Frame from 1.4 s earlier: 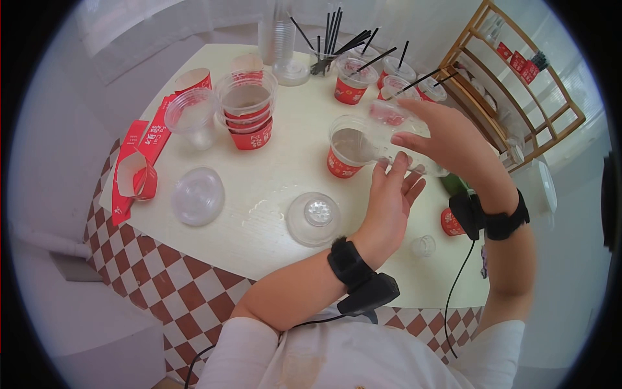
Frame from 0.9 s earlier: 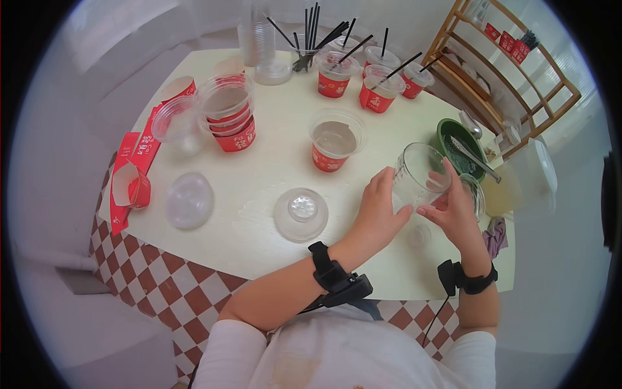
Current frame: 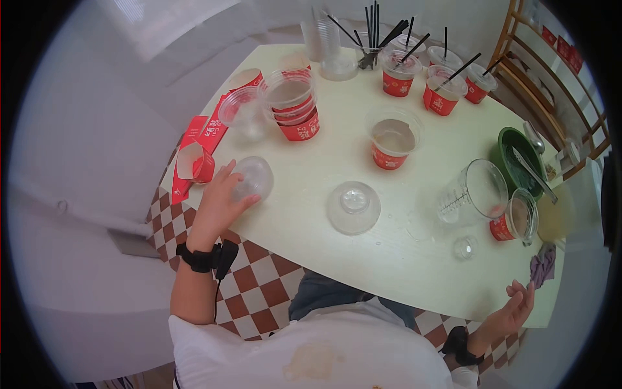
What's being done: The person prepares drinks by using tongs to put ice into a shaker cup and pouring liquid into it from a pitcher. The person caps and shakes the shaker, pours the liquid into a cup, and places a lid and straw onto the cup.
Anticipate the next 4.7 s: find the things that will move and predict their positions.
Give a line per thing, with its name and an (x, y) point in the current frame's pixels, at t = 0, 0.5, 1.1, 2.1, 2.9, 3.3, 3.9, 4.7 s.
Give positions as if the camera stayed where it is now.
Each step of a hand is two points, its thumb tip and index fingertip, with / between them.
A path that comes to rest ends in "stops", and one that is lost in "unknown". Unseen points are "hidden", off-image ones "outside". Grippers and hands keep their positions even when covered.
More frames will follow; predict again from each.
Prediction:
plastic drink cup with red sleeve: (393, 142) (393, 142) (393, 142) (393, 142) (393, 142) (393, 142) (407, 144) (480, 113)
clear flat plastic lid: (251, 179) (252, 179) (372, 118) (408, 131) (398, 131) (398, 131) (414, 130) (488, 103)
black straw: hidden hidden hidden hidden (379, 1) (398, 75) (410, 121) (491, 90)
left hand: (253, 196)/(240, 176) (243, 184)/(240, 176) (354, 105)/(347, 97) (421, 143)/(417, 113) outside (392, 53)/(392, 43) (401, 156)/(407, 145) (476, 105)/(476, 105)
right hand: (521, 295)/(531, 284) (517, 287)/(524, 275) (512, 290)/(519, 279) (510, 287)/(512, 276) (508, 286)/(510, 275) stops

